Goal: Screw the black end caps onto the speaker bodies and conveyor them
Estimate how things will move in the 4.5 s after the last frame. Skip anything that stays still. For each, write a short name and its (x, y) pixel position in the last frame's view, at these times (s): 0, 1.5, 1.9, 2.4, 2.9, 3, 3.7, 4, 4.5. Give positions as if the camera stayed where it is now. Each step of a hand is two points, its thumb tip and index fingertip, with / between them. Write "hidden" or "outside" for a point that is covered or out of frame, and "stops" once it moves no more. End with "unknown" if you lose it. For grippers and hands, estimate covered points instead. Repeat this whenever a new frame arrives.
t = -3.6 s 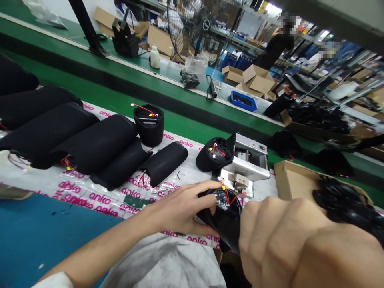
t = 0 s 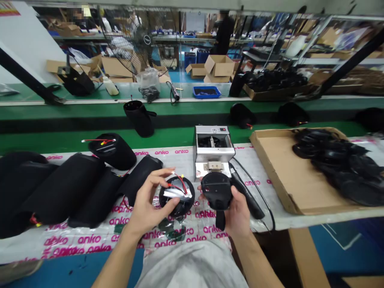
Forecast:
black end cap with strap: (217, 190) (211, 184) (212, 186) (206, 194) (179, 196) (178, 196) (178, 197) (179, 195) (183, 197)
left hand: (177, 195)/(169, 188) (192, 185)/(196, 187) (191, 185)/(192, 191) (186, 188)/(189, 189) (161, 183)/(175, 170) (166, 172)/(180, 174) (161, 196)/(179, 178) (171, 223)/(177, 175) (178, 225)/(173, 180)
right hand: (230, 183)/(208, 181) (219, 189)/(208, 169) (223, 191)/(210, 170) (201, 216)/(204, 171) (189, 196)/(186, 174) (194, 189)/(192, 177) (193, 193)/(190, 178) (195, 189)/(190, 178) (197, 195)/(191, 180)

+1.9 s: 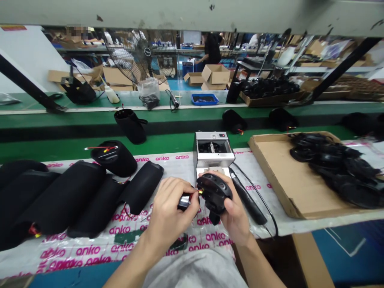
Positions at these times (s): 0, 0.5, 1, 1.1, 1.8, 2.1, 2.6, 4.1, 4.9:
black cylindrical speaker body: (185, 204) (186, 204) (186, 206) (186, 206) (187, 209) (188, 208) (190, 209) (189, 215) (177, 223)
black end cap with strap: (214, 191) (209, 199) (182, 201) (181, 201) (181, 203) (182, 201) (185, 203) (185, 208) (185, 208)
left hand: (193, 190)/(195, 196) (189, 194)/(192, 194) (164, 188)/(177, 176) (168, 178)/(182, 179) (164, 202)/(181, 184) (174, 229)/(179, 181) (181, 232)/(176, 186) (171, 195)/(189, 186) (170, 199)/(184, 188)
right hand: (226, 196)/(212, 175) (205, 221)/(206, 176) (192, 201)/(189, 180) (197, 195)/(195, 182) (196, 199)/(193, 183) (197, 195)/(192, 184) (200, 201)/(194, 185) (192, 231)/(195, 189) (196, 213)/(201, 192)

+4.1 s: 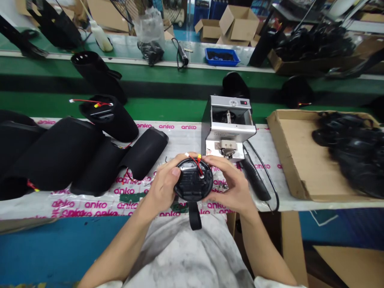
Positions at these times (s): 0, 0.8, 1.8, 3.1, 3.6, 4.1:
black electric screwdriver: (255, 178) (255, 178) (255, 178) (255, 178) (255, 178) (372, 166)
left hand: (179, 166)/(198, 158) (177, 170)/(192, 160) (176, 166)/(196, 160) (198, 161)/(209, 179) (199, 162)/(216, 178) (197, 160)/(214, 177)
right hand: (199, 202)/(206, 162) (207, 188)/(213, 166) (212, 183)/(214, 172) (199, 199)/(215, 166) (248, 162)/(253, 159) outside/(338, 149)

